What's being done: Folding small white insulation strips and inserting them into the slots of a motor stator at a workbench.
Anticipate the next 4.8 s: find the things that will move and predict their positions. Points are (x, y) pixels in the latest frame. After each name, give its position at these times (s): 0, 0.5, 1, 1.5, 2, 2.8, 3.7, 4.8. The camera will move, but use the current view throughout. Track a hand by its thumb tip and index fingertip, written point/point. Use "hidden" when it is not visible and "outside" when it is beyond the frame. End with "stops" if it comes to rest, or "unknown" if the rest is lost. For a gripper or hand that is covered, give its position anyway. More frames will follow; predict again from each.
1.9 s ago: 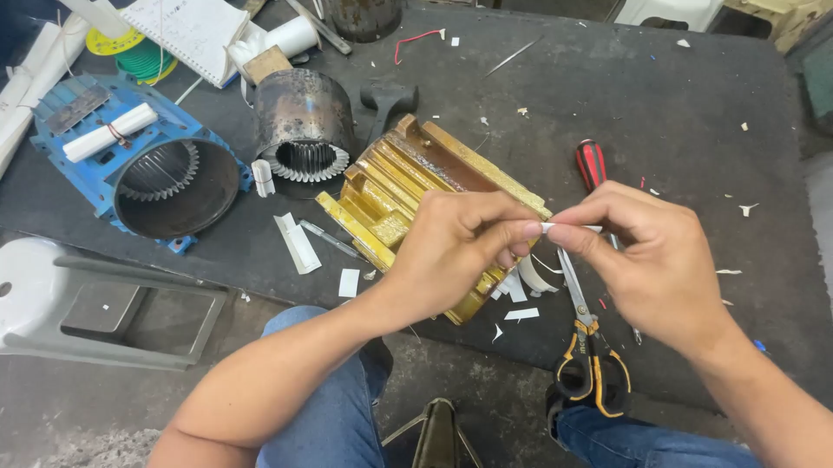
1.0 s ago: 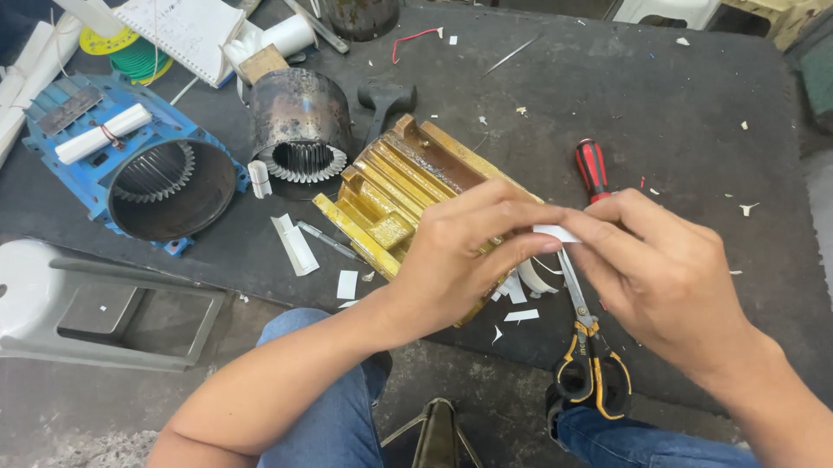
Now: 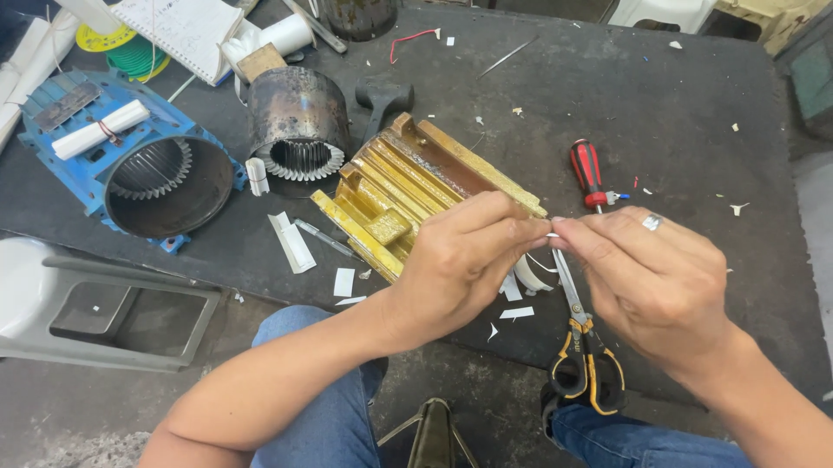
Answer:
white insulation strip: (553, 235) (563, 231) (556, 231) (555, 236) (561, 240) (543, 277) hidden hidden
white insulation strip: hidden hidden hidden hidden hidden hidden (529, 277) (536, 197)
left hand: (545, 239)/(549, 230) (546, 242)/(555, 214) (534, 231)/(548, 224) (548, 245)/(552, 224) (555, 259)/(560, 218) (537, 237)/(520, 201) (529, 225)/(522, 209) (546, 239)/(544, 206)
right hand: (565, 231)/(561, 227) (560, 231)/(568, 217) (556, 235)/(566, 224) (569, 233)/(566, 224) (570, 246)/(571, 225) (557, 286)/(559, 273) (551, 289)/(549, 282) (555, 219)/(570, 184)

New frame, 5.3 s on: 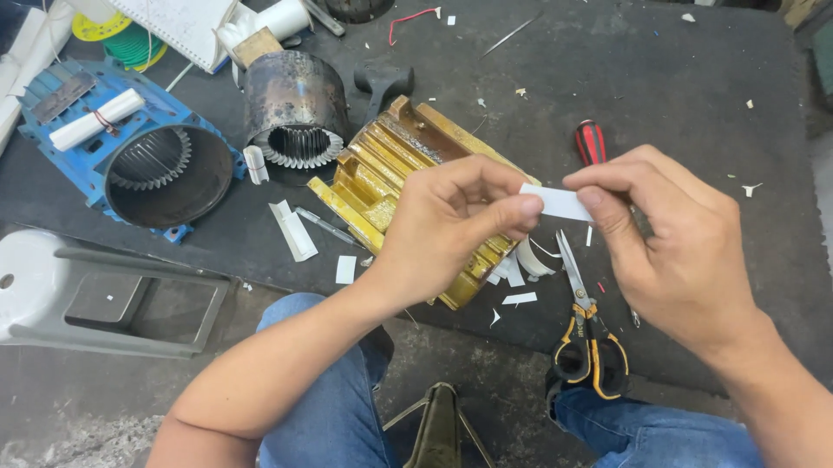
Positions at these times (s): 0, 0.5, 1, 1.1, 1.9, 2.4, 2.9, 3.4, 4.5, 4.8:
white insulation strip: (557, 203) (544, 194) (544, 216) (545, 219) (541, 229) (551, 224) (561, 232) (545, 223) (585, 212) (577, 204)
left hand: (537, 208)/(539, 197) (540, 210)/(541, 202) (537, 214)/(540, 215) (542, 219)/(542, 221) (552, 236)/(554, 227) (537, 218)/(539, 222) (551, 231)/(552, 233) (551, 228)/(554, 226) (565, 228)/(576, 228) (565, 226)/(567, 187)
right hand: (587, 187)/(573, 187) (546, 204)/(555, 183) (547, 229)/(545, 211) (548, 230)/(543, 227) (557, 238)/(551, 229) (564, 235)/(558, 226) (574, 234)/(577, 241) (581, 233)/(569, 216) (579, 231)/(564, 201) (586, 214)/(590, 208)

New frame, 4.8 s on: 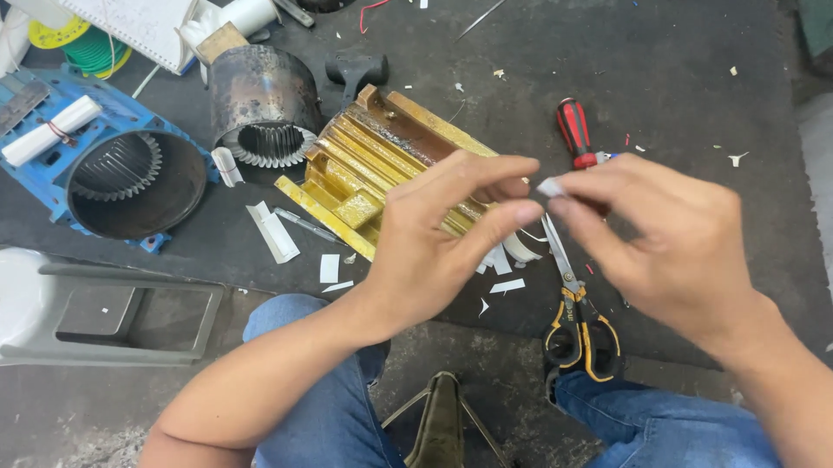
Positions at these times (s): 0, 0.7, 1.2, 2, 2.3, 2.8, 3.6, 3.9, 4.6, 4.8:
white insulation strip: (552, 189) (536, 207) (537, 214) (536, 209) (540, 193) (537, 210) (535, 207) (540, 203) (563, 246) (541, 264)
left hand: (534, 213)/(536, 172) (527, 223)/(536, 188) (516, 213)/(528, 207) (511, 212)/(528, 198) (528, 215)/(529, 170) (526, 212)/(525, 200) (523, 220)/(521, 195) (512, 212)/(510, 186) (527, 266)/(534, 196) (526, 249)/(533, 180)
right hand: (561, 198)/(565, 192) (546, 208)/(550, 186) (550, 200)/(547, 204) (537, 207)/(541, 194) (563, 203)/(561, 182) (556, 205)/(545, 195) (548, 210)/(555, 200) (565, 213)/(576, 192) (589, 265)/(593, 246) (567, 274)/(567, 265)

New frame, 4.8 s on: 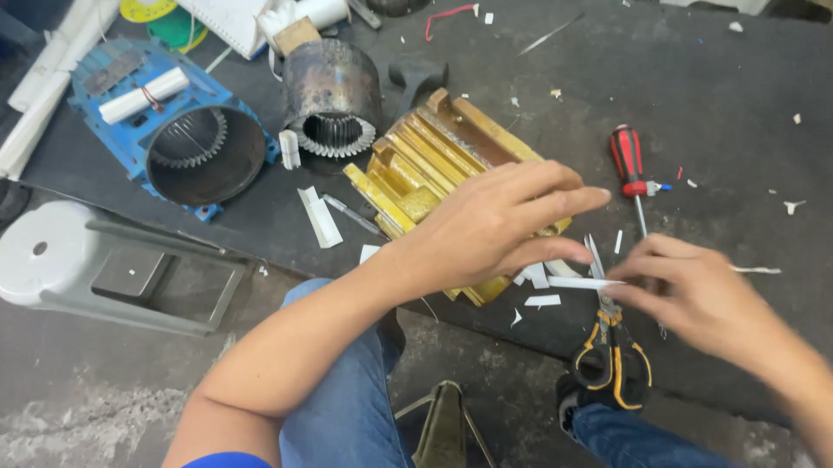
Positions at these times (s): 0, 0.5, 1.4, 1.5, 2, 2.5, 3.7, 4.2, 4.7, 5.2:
white insulation strip: hidden hidden hidden hidden (558, 266) (621, 253) (630, 214) (603, 223) (600, 236) (600, 239)
left hand: (585, 262)/(602, 197) (583, 243)/(584, 214) (584, 241)/(582, 215) (584, 238)/(581, 215) (584, 239)/(580, 218) (616, 266)/(629, 228) (611, 230)/(617, 220) (597, 228)/(598, 219) (601, 239)/(598, 240) (604, 241)/(587, 250)
right hand: (607, 295)/(607, 287) (530, 261)/(545, 258) (523, 267)/(541, 251) (553, 262)/(568, 260) (576, 281)/(585, 274) (632, 263)/(645, 268) (628, 216)/(638, 199) (612, 227)/(611, 211) (605, 242)/(603, 242) (604, 251)/(598, 251)

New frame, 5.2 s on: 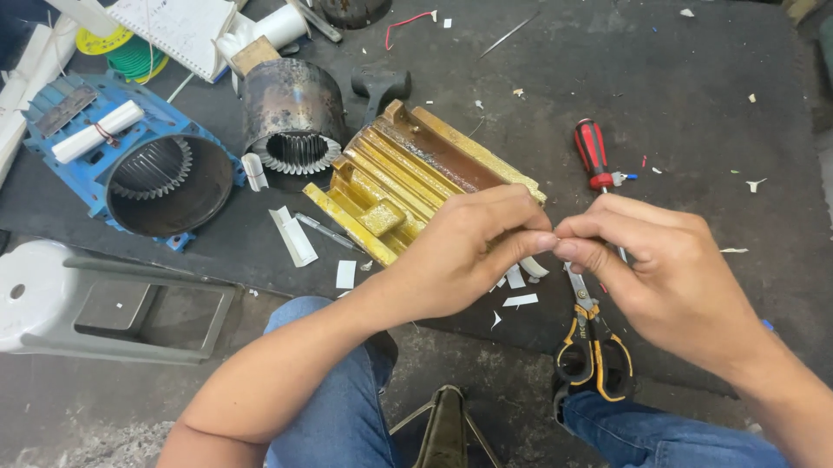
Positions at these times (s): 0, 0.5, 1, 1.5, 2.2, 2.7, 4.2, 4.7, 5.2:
white insulation strip: (554, 235) (554, 239) (564, 236) (556, 240) (554, 240) (566, 238) (571, 224) (595, 221) (575, 222)
left hand: (554, 239)/(542, 248) (553, 230)/(542, 241) (560, 242)/(550, 247) (569, 259)/(558, 236) (561, 257)/(562, 234) (555, 234)/(550, 247) (562, 231)/(566, 232) (566, 234)/(584, 224) (565, 241)/(578, 196)
right hand: (561, 247)/(557, 247) (562, 245)/(557, 239) (578, 241)/(572, 241) (582, 252)/(576, 237) (577, 252)/(572, 241) (577, 247)/(565, 236) (593, 235)/(588, 225) (587, 236)/(588, 202) (581, 226)/(592, 216)

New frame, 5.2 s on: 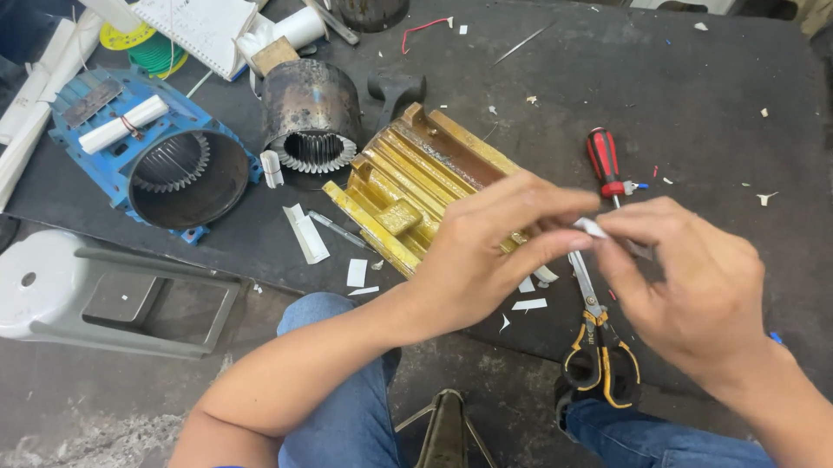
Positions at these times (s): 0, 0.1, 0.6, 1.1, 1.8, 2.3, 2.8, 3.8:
white insulation strip: (592, 229) (586, 238) (591, 236) (587, 246) (590, 243) stops
left hand: (583, 247)/(598, 204) (580, 246)/(595, 225) (576, 253)/(591, 212) (581, 252)/(588, 238) (588, 255)/(587, 228) (580, 243)/(565, 225) (571, 240)/(579, 233) (585, 260)/(585, 227)
right hand: (596, 233)/(608, 223) (586, 236)/(601, 235) (594, 250)/(604, 215) (605, 240)/(596, 240) (618, 231)/(600, 232) (615, 241)/(618, 223) (612, 235)/(600, 234) (605, 240)/(606, 228)

